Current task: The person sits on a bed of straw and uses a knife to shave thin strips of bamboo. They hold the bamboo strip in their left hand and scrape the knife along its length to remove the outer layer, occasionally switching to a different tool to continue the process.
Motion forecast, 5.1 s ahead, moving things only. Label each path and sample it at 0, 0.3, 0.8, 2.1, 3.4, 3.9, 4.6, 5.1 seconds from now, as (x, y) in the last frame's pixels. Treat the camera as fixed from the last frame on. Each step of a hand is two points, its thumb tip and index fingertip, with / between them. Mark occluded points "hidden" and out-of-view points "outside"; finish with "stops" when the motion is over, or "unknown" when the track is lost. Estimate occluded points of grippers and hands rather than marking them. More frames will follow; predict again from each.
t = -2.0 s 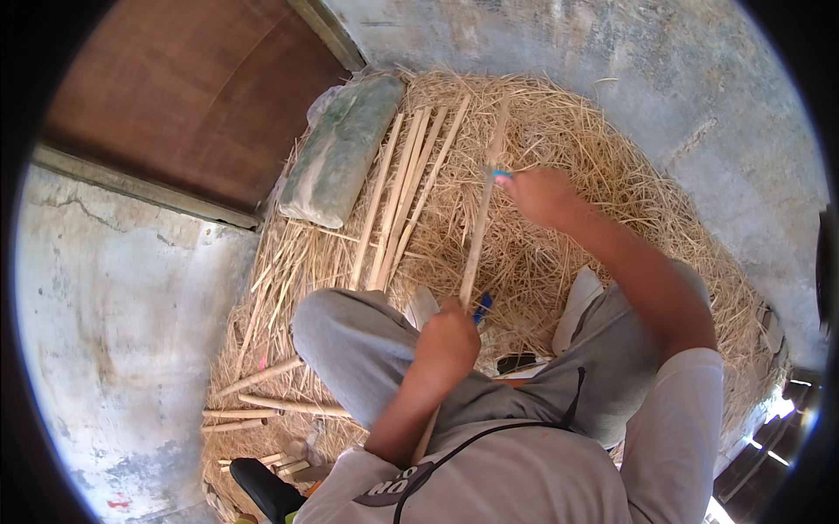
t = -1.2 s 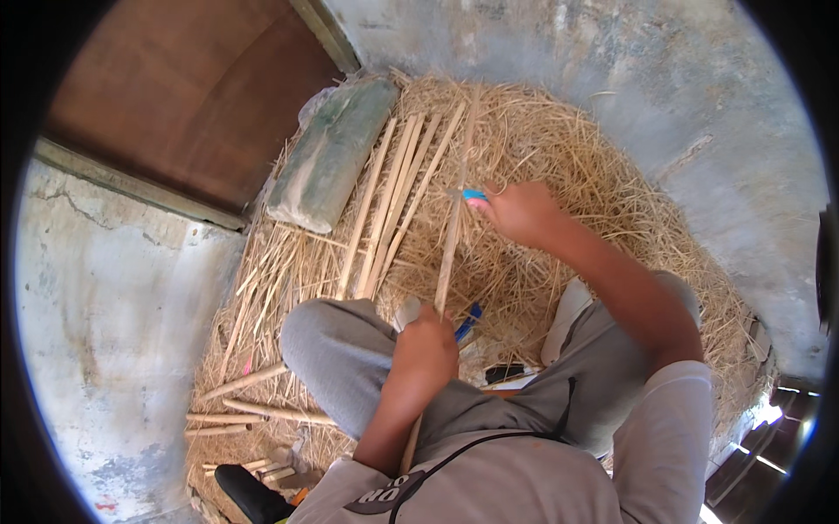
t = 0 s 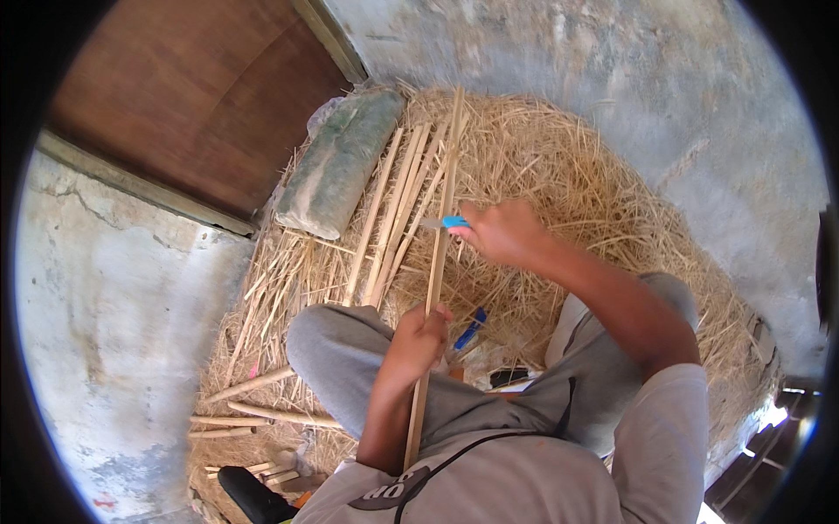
long bamboo strip: (435, 278) (444, 280) (449, 281) (449, 281) (453, 273) (454, 279) (430, 313) (442, 335)
knife with light blue handle: (452, 223) (463, 213) (471, 219) (474, 218) (476, 198) (477, 204) (436, 287) (460, 282)
left hand: (441, 305)/(448, 319) (452, 311)/(458, 323) (450, 319)/(455, 325) (449, 324)/(442, 332) (456, 312)/(460, 327) (454, 317)/(460, 332) (435, 347)/(436, 332) (440, 353)/(444, 357)
right hand: (453, 234)/(478, 218) (474, 212)/(496, 201) (475, 224)/(493, 217) (482, 219)/(511, 226) (478, 208)/(500, 204) (476, 210)/(500, 206) (438, 293)/(461, 293) (459, 294)/(482, 300)

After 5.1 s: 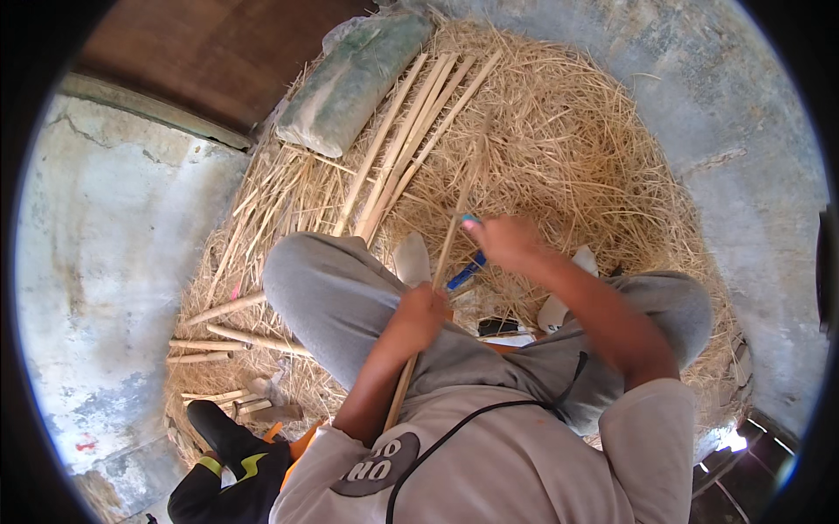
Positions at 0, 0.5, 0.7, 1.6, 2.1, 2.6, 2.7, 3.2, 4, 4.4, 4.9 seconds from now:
long bamboo strip: (440, 272) (444, 272) (447, 264) (444, 267) (445, 270) (447, 272) (449, 271) (452, 268) (446, 261) (407, 245) (379, 239)
knife with light blue handle: (468, 219) (484, 212) (480, 234) (467, 226) (467, 235) (474, 228) (481, 211) (493, 197) (478, 191) (496, 199) (507, 159)
left hand: (436, 292)/(439, 296) (439, 295)/(439, 299) (442, 293)/(440, 300) (440, 298)/(433, 301) (440, 302)/(433, 306) (439, 305)/(434, 306) (439, 306)/(434, 307) (440, 310)/(434, 312) (438, 307)/(432, 307) (414, 272)/(400, 229) (397, 228)/(394, 194)
right hand: (465, 232)/(487, 242) (481, 225)/(502, 232) (480, 238)/(504, 247) (464, 238)/(491, 247) (469, 238)/(493, 241) (476, 226)/(494, 231) (480, 218)/(497, 224) (489, 205)/(511, 216) (481, 195)/(500, 216) (492, 210)/(503, 210) (495, 172)/(503, 189)

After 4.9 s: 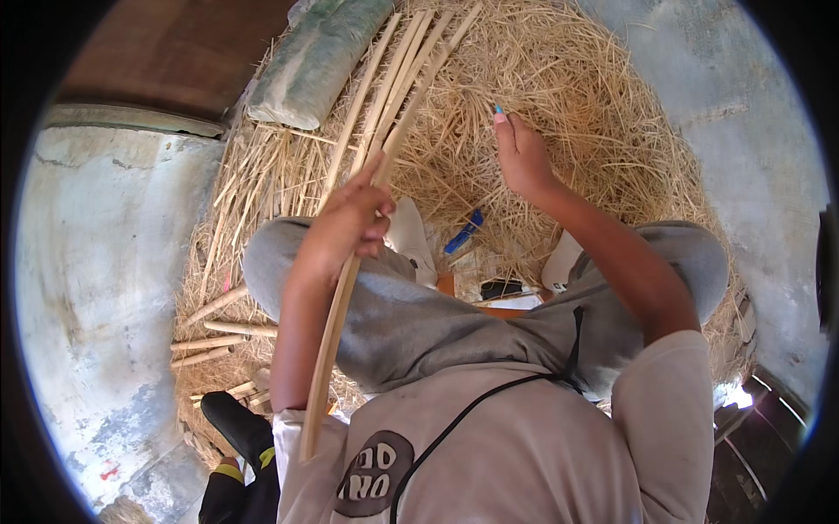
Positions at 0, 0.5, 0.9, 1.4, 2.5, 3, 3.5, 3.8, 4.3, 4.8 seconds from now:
long bamboo strip: (366, 210) (423, 258) (431, 248) (432, 247) (440, 244) (433, 244) (447, 239) stops
knife with light blue handle: (498, 111) (447, 230) (457, 191) (474, 177) (486, 157) (461, 192) (496, 157) (466, 189) (476, 183) (482, 176)
left hand: (384, 195)/(377, 160) (424, 270)/(438, 257) (427, 267)/(444, 253) (429, 267)/(442, 252) (437, 271)/(439, 280) (431, 273)/(442, 260) (443, 273)/(441, 245) (439, 270)/(437, 247) stops
right hand: (487, 126)/(495, 144) (451, 233)/(467, 234) (454, 200)/(476, 203) (480, 180)/(491, 188) (485, 162)/(504, 172) (463, 200)/(480, 200) (492, 164)/(511, 176) (466, 194)/(485, 197) (478, 187)/(497, 199) (484, 182)/(503, 195)

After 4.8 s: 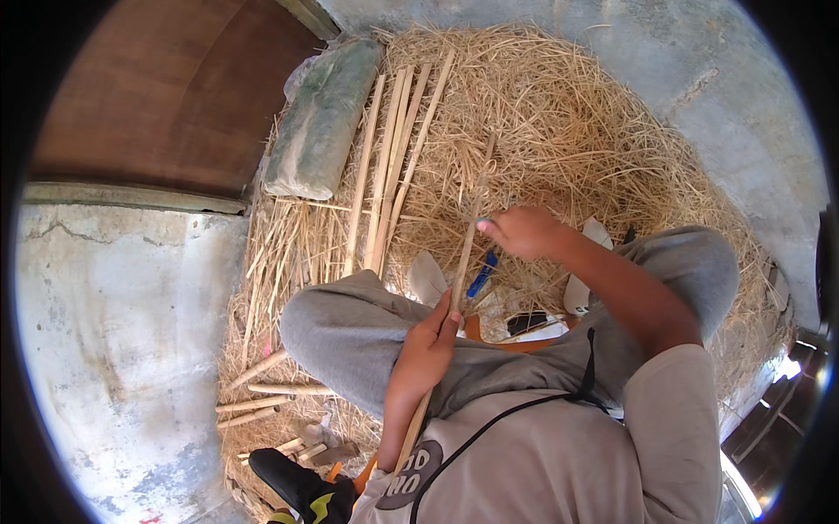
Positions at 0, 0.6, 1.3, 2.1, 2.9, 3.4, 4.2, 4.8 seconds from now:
long bamboo strip: (459, 286) (459, 292) (453, 303) (452, 298) (451, 288) (452, 291) (452, 289) (457, 285)
knife with light blue handle: (484, 220) (485, 228) (471, 266) (470, 249) (483, 216) (476, 218) (486, 203) (487, 197)
left hand: (456, 315)/(447, 297) (458, 317)/(451, 303) (453, 315)/(452, 329) (449, 312)/(456, 315) (446, 311)/(457, 318) (447, 307)/(457, 312) stops
right hand: (485, 227)/(507, 234) (482, 237)/(509, 245) (474, 267)/(497, 267) (471, 258)/(490, 254) (480, 225)/(500, 236) (472, 226)/(495, 236) (486, 208)/(504, 219) (485, 206)/(504, 216)

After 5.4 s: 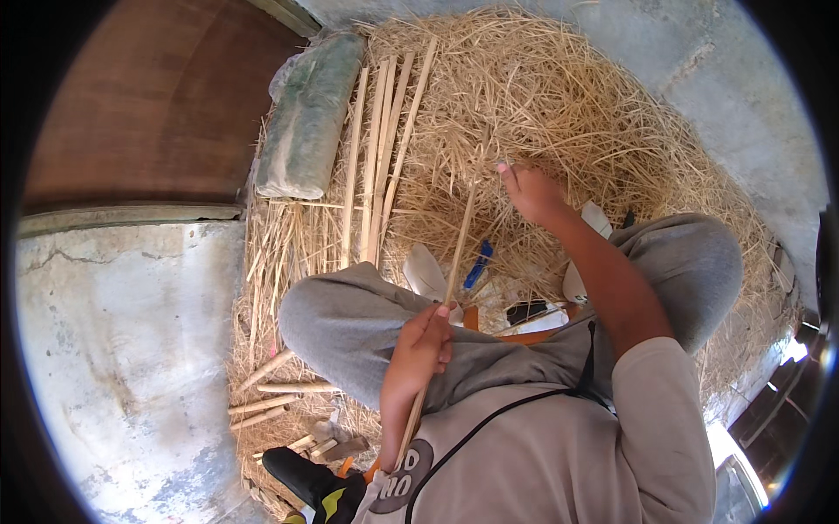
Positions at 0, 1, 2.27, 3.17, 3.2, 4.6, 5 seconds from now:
knife with light blue handle: (502, 164) (479, 187) (451, 193) (480, 181) (478, 183) (488, 184) (489, 182)
left hand: (444, 307)/(456, 309) (443, 299)/(446, 276) (432, 291)/(435, 259) (446, 303)/(444, 274) stops
right hand: (500, 167)/(514, 187) (479, 193)/(494, 198) (456, 193)/(482, 202) (479, 190)/(508, 202) (476, 193)/(505, 205) (486, 191)/(509, 197) (487, 190)/(509, 199)

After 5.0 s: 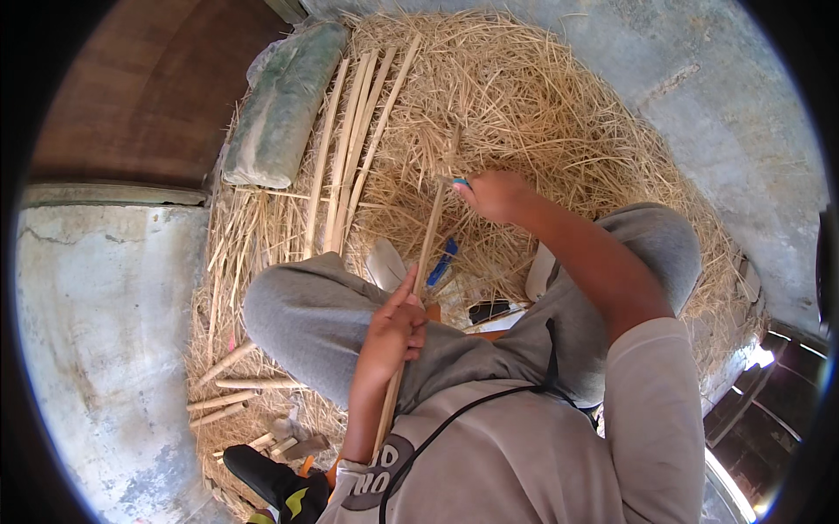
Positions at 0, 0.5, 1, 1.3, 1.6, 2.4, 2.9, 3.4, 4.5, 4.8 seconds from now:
long bamboo strip: (421, 275) (420, 275) (430, 264) (425, 265) (430, 261) (333, 176) (326, 61) (360, 100) (339, 146) (337, 158)
knife with light blue handle: (459, 181) (445, 190) (462, 182) (448, 206) (462, 178) (418, 132) (471, 132) (425, 164) (398, 174) (391, 177)
left hand: (415, 301)/(413, 270) (415, 302)/(412, 269) (424, 307)/(422, 273) (422, 310)/(418, 277) (423, 310)/(422, 277) (307, 153)/(350, 133) (315, 27)/(326, 43) (261, 110)/(276, 169) (199, 156)/(251, 213) (190, 177)/(253, 222)
right hand: (456, 188)/(476, 199) (447, 200)/(466, 201) (458, 192)/(483, 201) (449, 209)/(469, 211) (460, 189)/(481, 198) (410, 132)/(442, 149) (468, 132)/(464, 161) (429, 165)/(436, 184) (404, 177)/(412, 189) (397, 178)/(410, 190)

